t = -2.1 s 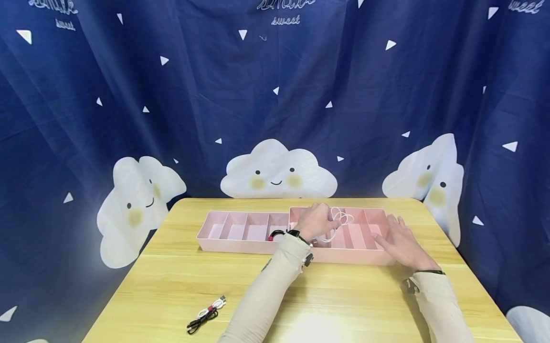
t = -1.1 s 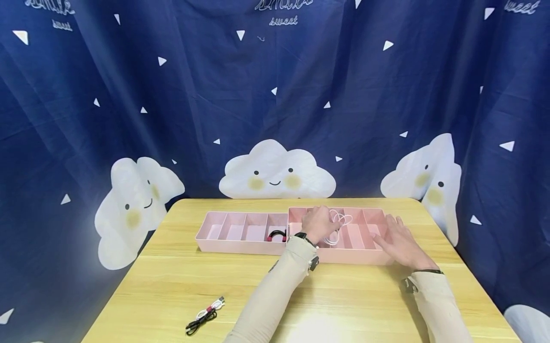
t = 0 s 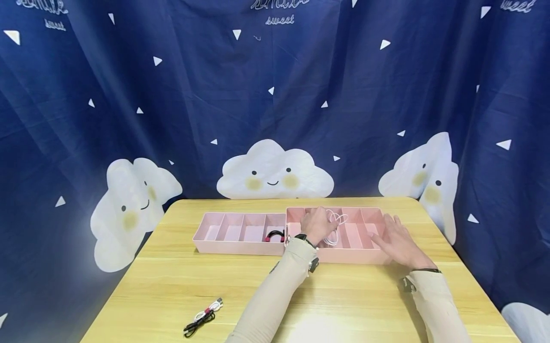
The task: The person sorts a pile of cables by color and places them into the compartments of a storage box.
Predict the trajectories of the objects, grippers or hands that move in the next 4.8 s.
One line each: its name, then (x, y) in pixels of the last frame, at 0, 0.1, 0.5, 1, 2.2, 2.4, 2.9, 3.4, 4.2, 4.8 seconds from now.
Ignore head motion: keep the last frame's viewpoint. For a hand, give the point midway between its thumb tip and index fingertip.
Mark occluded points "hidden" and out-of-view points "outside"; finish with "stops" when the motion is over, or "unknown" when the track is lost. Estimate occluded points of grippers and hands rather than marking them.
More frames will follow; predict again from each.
left hand: (333, 225) (332, 225) (332, 224) (332, 224) (330, 224) (327, 223) (313, 227) (287, 239) (249, 253) (222, 263)

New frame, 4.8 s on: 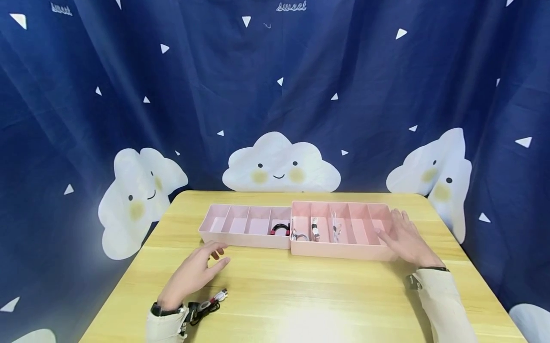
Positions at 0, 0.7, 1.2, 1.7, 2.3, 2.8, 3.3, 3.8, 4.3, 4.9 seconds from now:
bundled black cable: (206, 311) (206, 311) (206, 311) (207, 313) (225, 314) (225, 314) (225, 316) (227, 312) (230, 304) (232, 296)
left hand: (228, 255) (213, 270) (211, 288) (202, 315) (226, 321) (226, 318) (226, 321) (228, 317) (233, 308) (234, 300)

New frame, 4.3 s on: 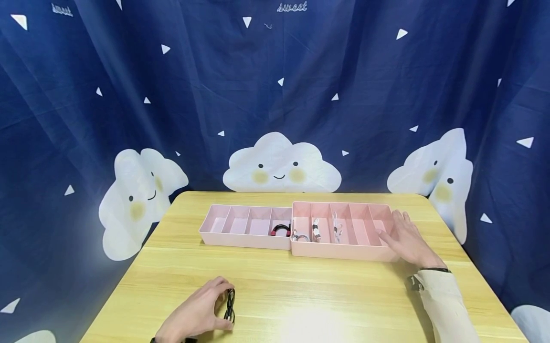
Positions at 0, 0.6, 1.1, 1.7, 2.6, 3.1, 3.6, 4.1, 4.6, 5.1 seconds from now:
bundled black cable: (230, 305) (232, 297) (234, 291) (236, 282) (237, 269) (238, 262) (239, 252) (241, 240) (243, 234) (245, 227)
left hand: (234, 309) (235, 300) (236, 293) (237, 284) (239, 270) (240, 262) (240, 252) (242, 240) (244, 233) (246, 228)

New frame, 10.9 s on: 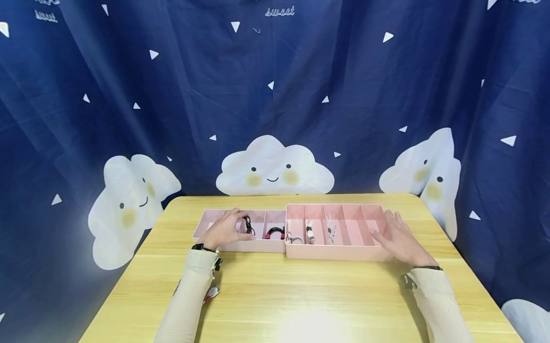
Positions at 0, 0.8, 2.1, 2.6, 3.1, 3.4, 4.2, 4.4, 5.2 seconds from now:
left hand: (249, 227) (251, 227) (251, 226) (246, 226) (242, 227) (239, 228) (219, 243) (216, 246) (203, 267)

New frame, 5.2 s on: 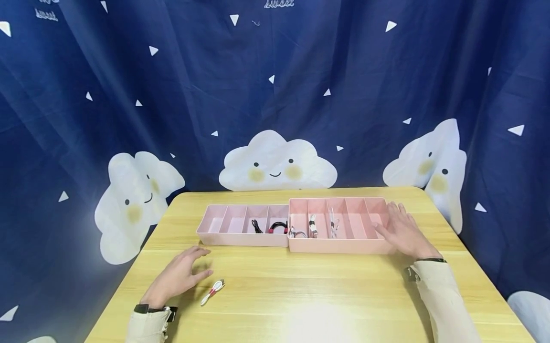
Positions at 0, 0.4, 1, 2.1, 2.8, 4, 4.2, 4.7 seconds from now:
white cable with red tie: (212, 293) (212, 293) (213, 294) (216, 296) (218, 296) (221, 292) (222, 289) (226, 286)
left hand: (208, 262) (205, 273) (207, 289) (209, 294) (217, 300) (220, 296) (221, 295) (225, 291)

